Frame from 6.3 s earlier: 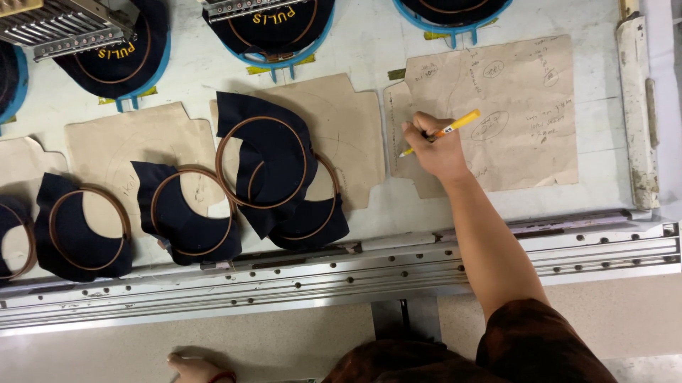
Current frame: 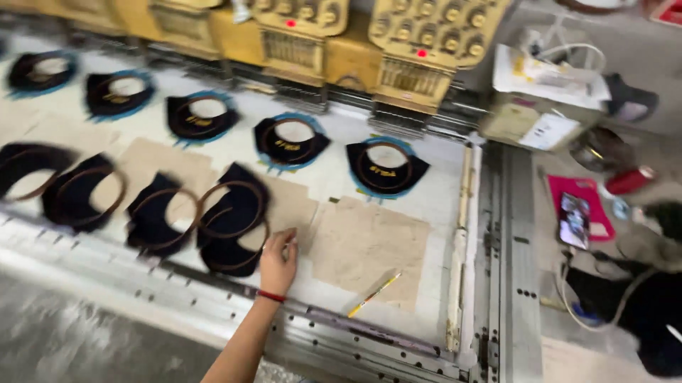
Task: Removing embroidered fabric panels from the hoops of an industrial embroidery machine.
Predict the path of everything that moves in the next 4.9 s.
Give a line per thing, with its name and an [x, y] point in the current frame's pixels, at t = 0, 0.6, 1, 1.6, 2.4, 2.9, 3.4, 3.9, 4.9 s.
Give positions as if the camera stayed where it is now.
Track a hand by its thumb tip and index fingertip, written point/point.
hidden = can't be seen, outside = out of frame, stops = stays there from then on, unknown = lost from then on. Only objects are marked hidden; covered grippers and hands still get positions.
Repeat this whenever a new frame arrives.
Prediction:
hooped navy panel with yellow lettering: [386, 167] [386, 167] [386, 167] [383, 177] [329, 245] [330, 252] stops
hooped plain navy panel: [232, 206] [232, 206] [232, 206] [232, 206] [246, 202] [363, 179] [365, 178] [383, 165] [385, 163]
left hand: [295, 241]/[295, 231] [378, 164]/[382, 162] [357, 162]/[358, 156] [371, 160]/[376, 165] [259, 181]/[258, 166] [350, 159]/[346, 156] [391, 165]/[400, 155] [365, 175]/[363, 153] [332, 198]/[331, 174]
right hand: [580, 362]/[571, 350] [447, 311]/[443, 306] [386, 194]/[388, 175] [393, 185]/[390, 179] [347, 239]/[349, 230] [374, 165]/[386, 174] [378, 171]/[392, 155] [410, 173]/[414, 165] [382, 220]/[400, 210]

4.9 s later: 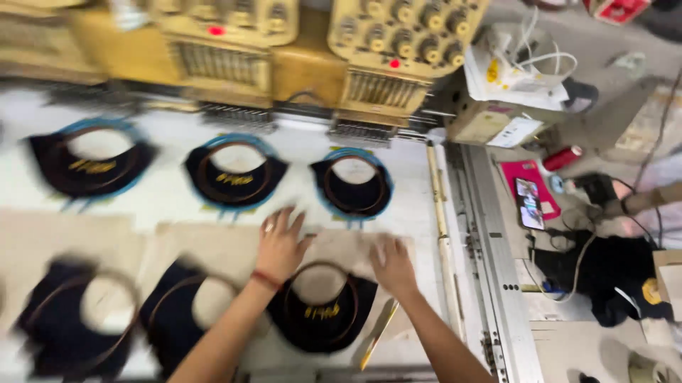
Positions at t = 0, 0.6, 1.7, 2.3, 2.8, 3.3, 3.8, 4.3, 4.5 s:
hooped navy panel with yellow lettering: [321, 303] [301, 304] [295, 311] stops
hooped navy panel with yellow lettering: [235, 172] [235, 172] [235, 172] [253, 209] [307, 330] [312, 327] [312, 327] [314, 335] [309, 329]
hooped plain navy panel: [192, 317] [192, 317] [192, 317] [192, 317] [195, 321] [233, 169] [239, 169] stops
left hand: [309, 241]/[302, 214] [159, 314]/[153, 301] [237, 218]/[241, 198] [233, 172]/[240, 171] [210, 280]/[219, 269] [218, 155]/[217, 148] [222, 159]/[225, 156] [116, 226]/[110, 205] [2, 309]/outside
right hand: [366, 249]/[381, 233] [327, 282]/[340, 284] [248, 205]/[248, 219] [250, 229]/[269, 225] [333, 304]/[351, 300] [264, 179]/[279, 171] [273, 186]/[278, 168] [345, 323]/[376, 339] [341, 325]/[363, 333]

